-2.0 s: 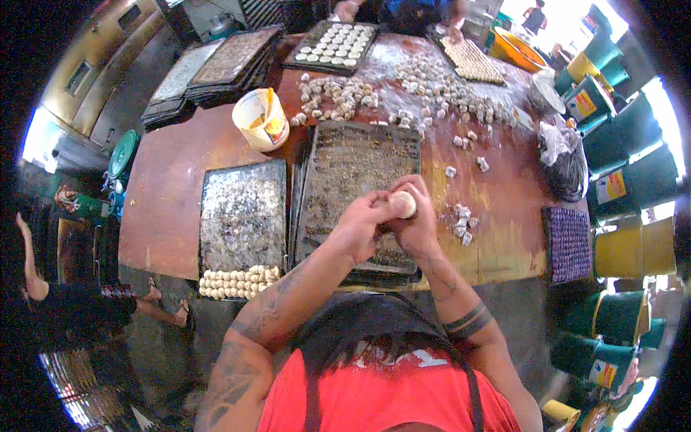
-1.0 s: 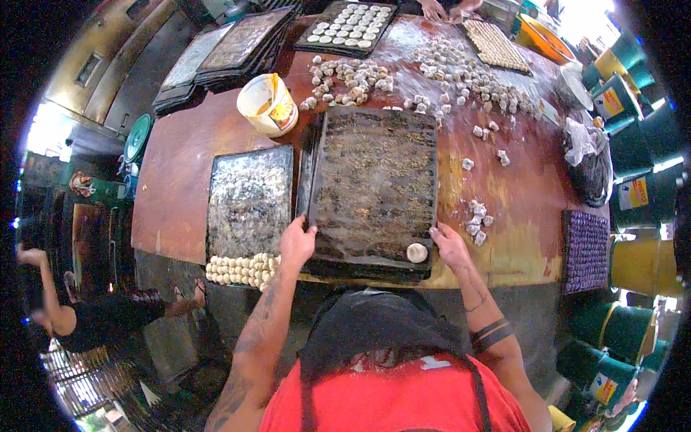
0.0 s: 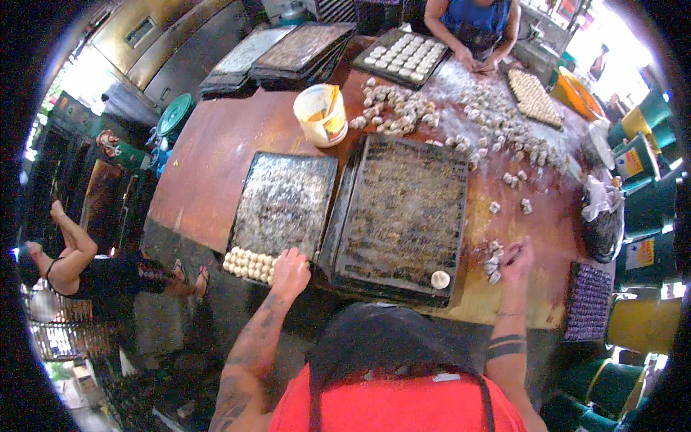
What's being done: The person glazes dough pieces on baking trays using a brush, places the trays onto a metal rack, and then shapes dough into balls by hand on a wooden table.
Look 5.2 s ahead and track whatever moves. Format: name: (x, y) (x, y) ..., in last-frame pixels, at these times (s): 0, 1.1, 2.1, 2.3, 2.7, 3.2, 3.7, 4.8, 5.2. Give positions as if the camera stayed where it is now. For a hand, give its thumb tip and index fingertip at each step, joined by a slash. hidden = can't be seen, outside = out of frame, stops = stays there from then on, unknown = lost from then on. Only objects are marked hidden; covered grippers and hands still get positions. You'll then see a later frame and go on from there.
round dough piece: hidden (443, 186) (458, 241) (451, 263) stops
round dough piece: hidden hidden hidden hidden hidden (324, 233) (411, 217) (451, 229) (453, 232)
left hand: (307, 264)/(307, 260) (424, 197)/(432, 188) (441, 248)/(441, 220) (420, 259)/(414, 222) (372, 281)/(371, 274) (325, 236)/(320, 232) (406, 217)/(410, 208) (451, 226)/(454, 218) (448, 241)/(442, 226)
right hand: (523, 240)/(516, 249) (442, 194)/(444, 188) (453, 249)/(457, 236) (453, 267)/(456, 254) (486, 245)/(490, 237) (484, 236)/(481, 242) (415, 223)/(417, 205) (434, 228)/(442, 214) (454, 235)/(457, 227)

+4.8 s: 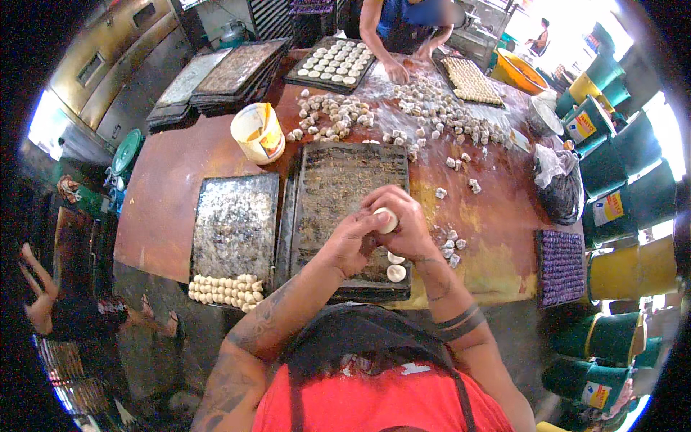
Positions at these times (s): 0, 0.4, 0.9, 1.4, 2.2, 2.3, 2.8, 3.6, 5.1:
round dough piece: (385, 220) (393, 223) (394, 239) (397, 239) (366, 221) (374, 225) (387, 220) (392, 237) (392, 237)
left hand: (383, 217)/(387, 209) (388, 233)/(380, 220) (328, 279)/(325, 268) (286, 278)/(284, 276) (369, 216)/(374, 213) (368, 213)/(375, 212) (385, 225)/(380, 216) (254, 270)/(250, 270) (369, 200)/(370, 188)
right hand: (368, 223)/(372, 207) (395, 226)/(397, 217) (396, 251)/(399, 232) (395, 241)/(403, 234) (365, 240)/(354, 215) (364, 234)/(358, 213) (390, 219)/(391, 216) (457, 232)/(463, 228) (386, 193)/(385, 183)

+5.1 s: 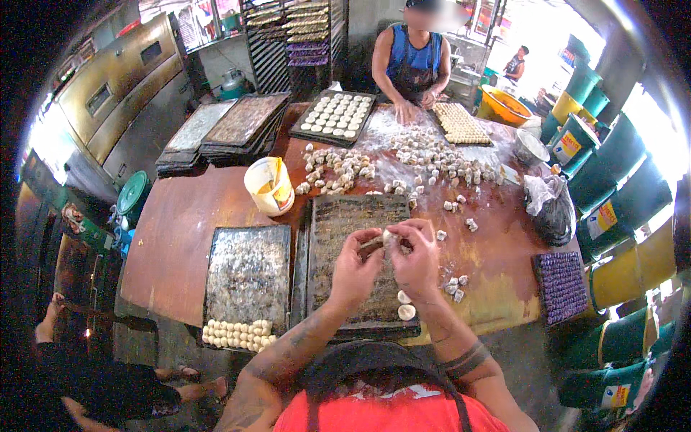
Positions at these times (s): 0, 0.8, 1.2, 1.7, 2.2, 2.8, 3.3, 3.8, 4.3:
round dough piece: (389, 238) (404, 253) (400, 262) stops
round dough piece: hidden hidden hidden hidden (366, 267) (371, 249) (375, 256) (382, 263) hidden
left hand: (382, 245)/(382, 234) (405, 261)/(396, 247) (360, 298)/(349, 282) (262, 322)/(257, 321) (359, 266)/(360, 257) (361, 250)/(362, 239) (376, 253)/(374, 243) (384, 276)/(373, 261) (338, 306)/(330, 297)
right hand: (396, 237)/(395, 228) (406, 260)/(407, 252) (400, 268)/(404, 249) (462, 281)/(459, 272) (372, 270)/(372, 257) (373, 250)/(376, 239) (373, 263)/(372, 245) (382, 273)/(384, 264) (385, 265)/(393, 243)

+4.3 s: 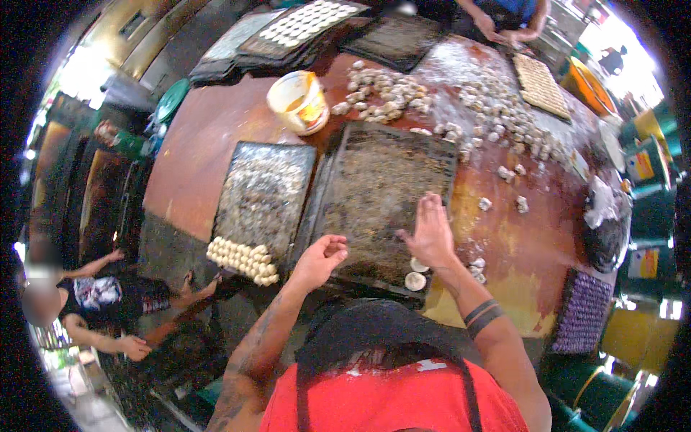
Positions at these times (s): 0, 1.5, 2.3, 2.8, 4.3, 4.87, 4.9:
round dough piece: hidden (418, 205) (418, 217) (410, 219) (441, 184) stops
left hand: (347, 253)/(343, 239) (402, 204)/(406, 196) (407, 221)/(412, 212) (403, 215)/(409, 212) (275, 234)/(273, 228) (285, 236)/(281, 233) (295, 228)/(291, 225)
right hand: (414, 220)/(430, 197) (408, 205)/(414, 195) (396, 218)/(409, 202) (396, 232)/(398, 203) (477, 262)/(479, 255) (460, 241)/(459, 243) (436, 239)/(438, 236)

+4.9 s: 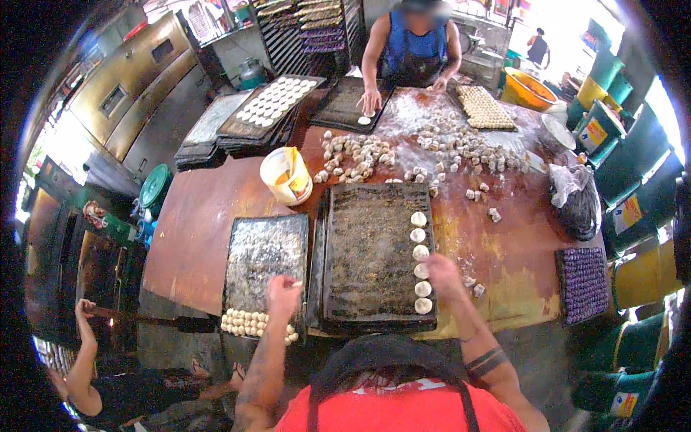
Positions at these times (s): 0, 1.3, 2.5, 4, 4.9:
round dough piece: (418, 219) (418, 219) (418, 219) (407, 250) (397, 239)
round dough piece: (297, 284) (389, 244) (419, 202) stops
left hand: (302, 287)/(298, 285) (389, 246)/(390, 237) (342, 282)/(342, 278) (405, 247)/(413, 247) (393, 243)/(392, 240)
right hand: (429, 265)/(430, 261) (391, 251)/(392, 231) (422, 203)/(424, 195) (400, 259)/(400, 244) (392, 254)/(399, 242)

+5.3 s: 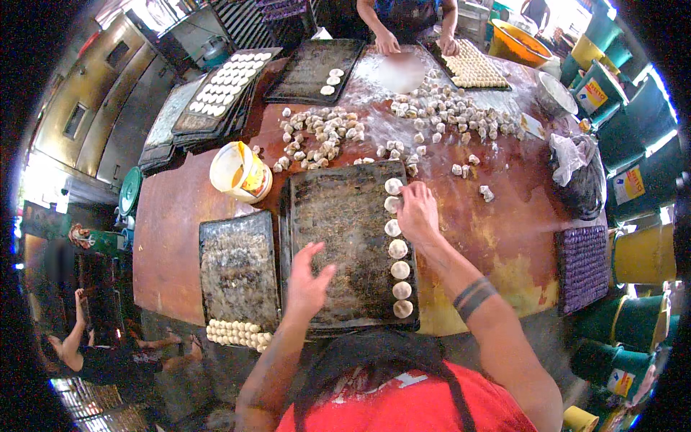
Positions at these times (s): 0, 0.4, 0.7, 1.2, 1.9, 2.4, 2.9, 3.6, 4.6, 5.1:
round dough piece: (393, 204) (386, 216) stops
round dough piece: hidden hidden hidden (286, 281) (349, 269) (321, 276) (352, 272) (376, 314) stops
round dough piece: hidden hidden hidden hidden hidden hidden hidden hidden (318, 277) (347, 259)
left hand: (330, 269)/(317, 247) (267, 290)/(263, 283) (261, 311)/(257, 309) (292, 279)/(289, 274) (340, 267)/(339, 251) (331, 261)/(333, 244) (361, 272)/(362, 257) (352, 315)/(352, 300) (318, 270)/(317, 262) (346, 265)/(345, 244)
right hand: (398, 205)/(402, 189) (424, 210)/(430, 194) (465, 266)/(466, 255) (372, 264)/(372, 257) (351, 263)/(351, 247) (345, 283)/(335, 262) (360, 281)/(371, 256) (406, 307)/(404, 291) (326, 288)/(327, 275) (359, 266)/(359, 246)

